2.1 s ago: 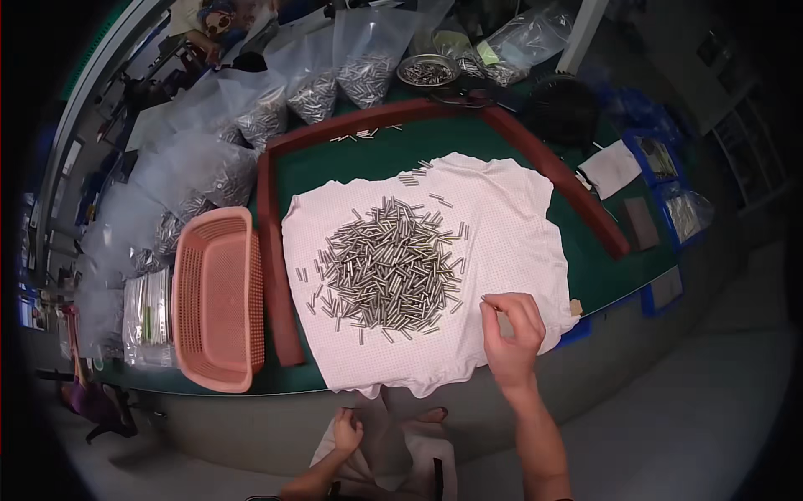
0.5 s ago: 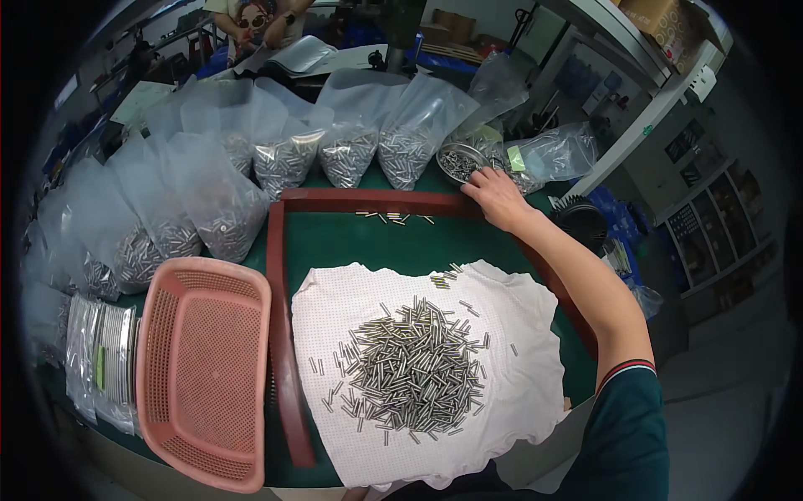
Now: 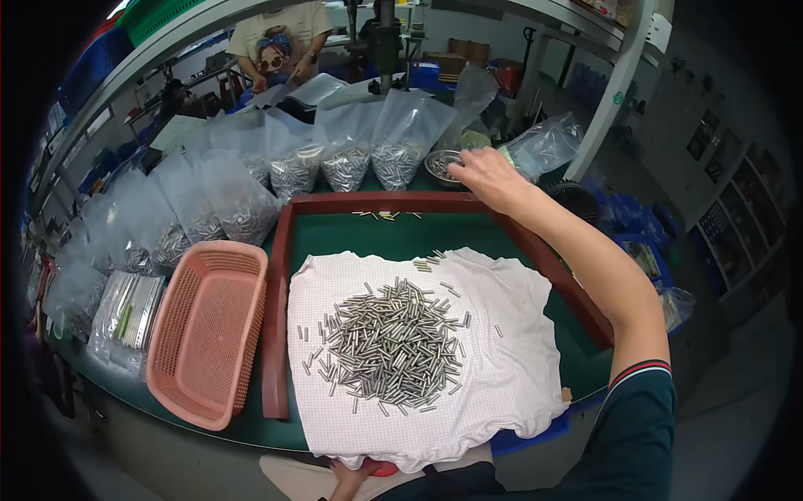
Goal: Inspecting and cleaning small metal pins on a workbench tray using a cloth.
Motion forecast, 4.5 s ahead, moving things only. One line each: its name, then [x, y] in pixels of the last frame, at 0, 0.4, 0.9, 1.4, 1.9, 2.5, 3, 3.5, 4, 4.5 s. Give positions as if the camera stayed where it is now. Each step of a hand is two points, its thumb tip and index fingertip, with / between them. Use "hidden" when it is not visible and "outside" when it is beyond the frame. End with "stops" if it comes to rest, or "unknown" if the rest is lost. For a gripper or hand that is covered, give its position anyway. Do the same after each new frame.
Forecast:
black-framed eyeglasses: hidden [500, 460] [461, 483] outside outside outside hidden hidden hidden hidden
pile of metal pins: [395, 346] [395, 346] [395, 346] [395, 346] [395, 346] [395, 346] [395, 346] [395, 346] [388, 339] [387, 331]
left hand: [373, 466]/[344, 446] outside/[414, 499] [438, 498]/[434, 494] outside outside outside unknown
right hand: [465, 176]/[456, 173] [537, 442]/[536, 437] [490, 463]/[491, 460] [518, 469]/[528, 459] [560, 487]/[563, 470] outside outside [663, 456]/[673, 457] [421, 417]/[399, 382] [431, 378]/[415, 348]

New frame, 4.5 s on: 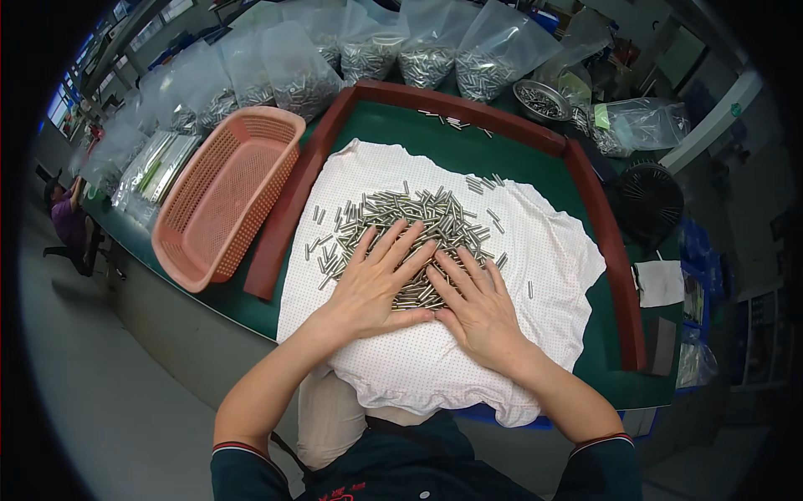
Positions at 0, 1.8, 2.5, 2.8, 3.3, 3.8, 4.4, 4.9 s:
small metal pin: hidden hidden hidden hidden hidden [418, 321] [443, 300] [441, 299]
left hand: [430, 321]/[427, 243] [384, 332]/[384, 320] [394, 327]/[391, 314] [389, 323]/[390, 312] [391, 319]/[390, 314] [405, 333]/[411, 324] [433, 307]/[435, 298] [432, 304]/[435, 298]
right hand: [435, 315]/[430, 273] [423, 334]/[428, 326] [426, 321]/[432, 315] [424, 322]/[429, 315] [428, 313]/[430, 303] [415, 333]/[412, 316] [435, 307]/[438, 297] [435, 308]/[444, 300]

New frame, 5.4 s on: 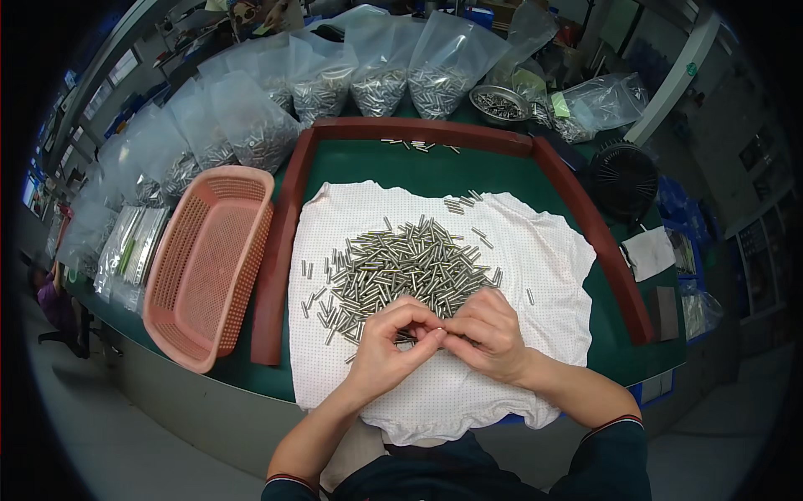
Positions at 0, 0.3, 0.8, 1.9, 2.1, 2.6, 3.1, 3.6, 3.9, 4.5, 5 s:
small grey cloth: [650, 253] [650, 253] [650, 253] [646, 252] [647, 246] [691, 248] [723, 371] [670, 372] [648, 394] [473, 404] [467, 403]
left hand: [434, 338]/[433, 330] [435, 335]/[435, 325] [425, 327]/[425, 315] [416, 377]/[424, 370] [415, 377]/[422, 369] [419, 379]/[426, 370] [427, 377]/[431, 364] [468, 426]/[477, 396] [483, 430]/[514, 410] [444, 469]/[460, 458] [425, 436]/[437, 415]
right hand: [441, 339]/[445, 328] [442, 335]/[445, 326] [442, 331]/[443, 324] [640, 273]/[642, 271] [627, 265]/[632, 263] [707, 248]/[704, 253] [752, 360]/[750, 359] [722, 381]/[721, 370] [700, 377]/[698, 359] [421, 409]/[422, 388] [552, 363]/[564, 372]

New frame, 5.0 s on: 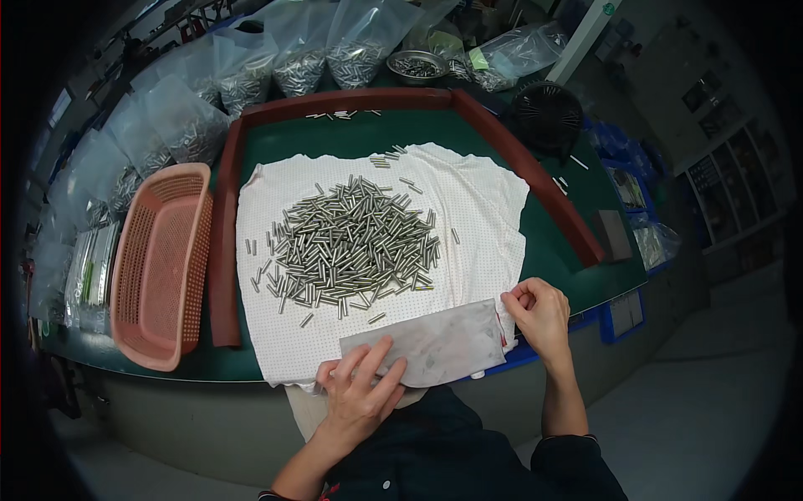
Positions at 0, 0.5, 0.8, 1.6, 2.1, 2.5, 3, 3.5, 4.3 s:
small grey cloth: [427, 346] [427, 348] [422, 350] [413, 372] [411, 346] [412, 345] [400, 352] stops
left hand: [394, 388]/[398, 362] [389, 382]/[397, 367] [400, 388]/[400, 368] [345, 365]/[337, 355] [352, 324]/[350, 321] [359, 322]/[358, 319] [361, 316]/[359, 315] [383, 349]/[381, 344] [386, 340]/[383, 333]
right hand: [504, 294]/[518, 301] [549, 279]/[554, 284] [473, 313]/[474, 297] [454, 338]/[459, 327] [469, 306]/[471, 291] [591, 233]/[596, 230] [576, 216]/[578, 214] [549, 196]/[555, 195] [559, 183]/[565, 181]

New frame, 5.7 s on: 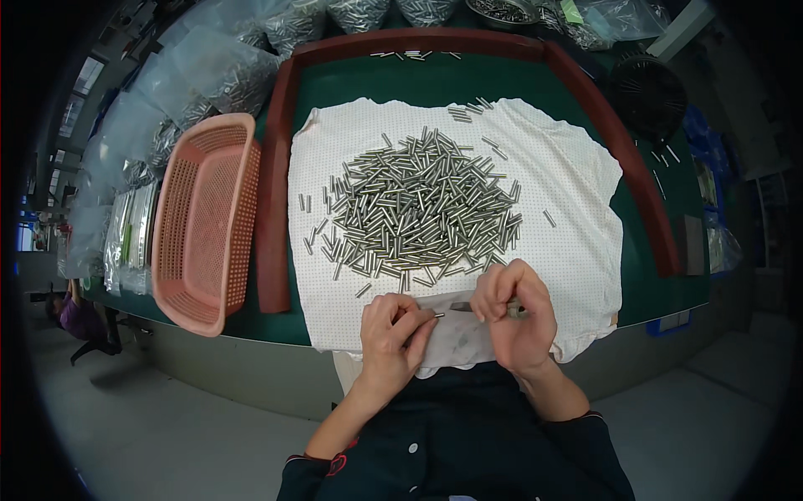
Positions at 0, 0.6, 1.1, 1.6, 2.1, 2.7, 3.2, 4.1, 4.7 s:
small metal pin: [437, 316] [438, 315] [440, 315] [439, 318] [434, 316] [363, 289] [360, 281] [341, 287] [349, 292]
slim metal scraping tool: [487, 308] [478, 311] [475, 309] [469, 313] [470, 305] [479, 301] stops
left hand: [426, 325]/[423, 317] [427, 326]/[425, 317] [427, 325]/[425, 318] [428, 327]/[429, 319] [424, 325]/[422, 318] [351, 299]/[350, 286] [359, 293]/[356, 276] [327, 283]/[335, 284] [350, 296]/[354, 277]
right hand: [515, 289]/[502, 304] [532, 260]/[488, 313] [509, 264]/[488, 310] [502, 279]/[481, 325] [497, 263]/[490, 307] [510, 255]/[500, 300] [508, 255]/[498, 300] [511, 254]/[502, 296] [513, 252]/[504, 297]

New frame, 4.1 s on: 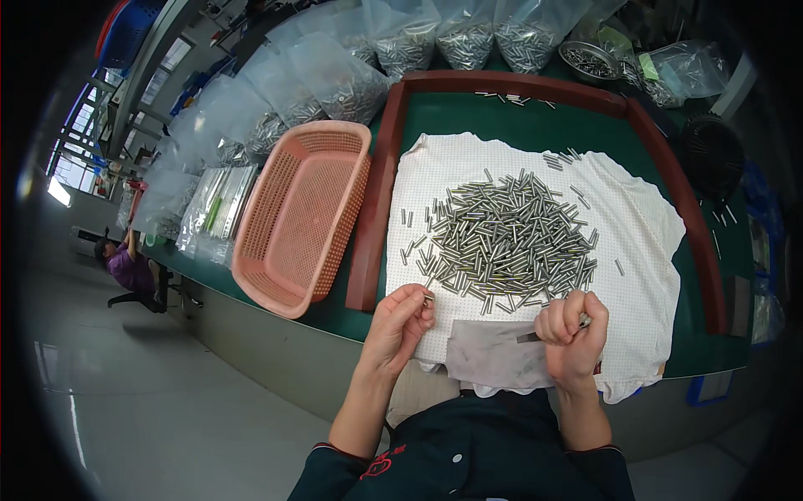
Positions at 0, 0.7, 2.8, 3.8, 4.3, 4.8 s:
small metal pin: [428, 299] [433, 305] [428, 305] [283, 266] hidden hidden
left hand: [416, 293]/[423, 295] [435, 309]/[441, 293] [414, 296]/[420, 297] [385, 281]/[382, 273] [397, 268]/[409, 250] [400, 267]/[410, 251]

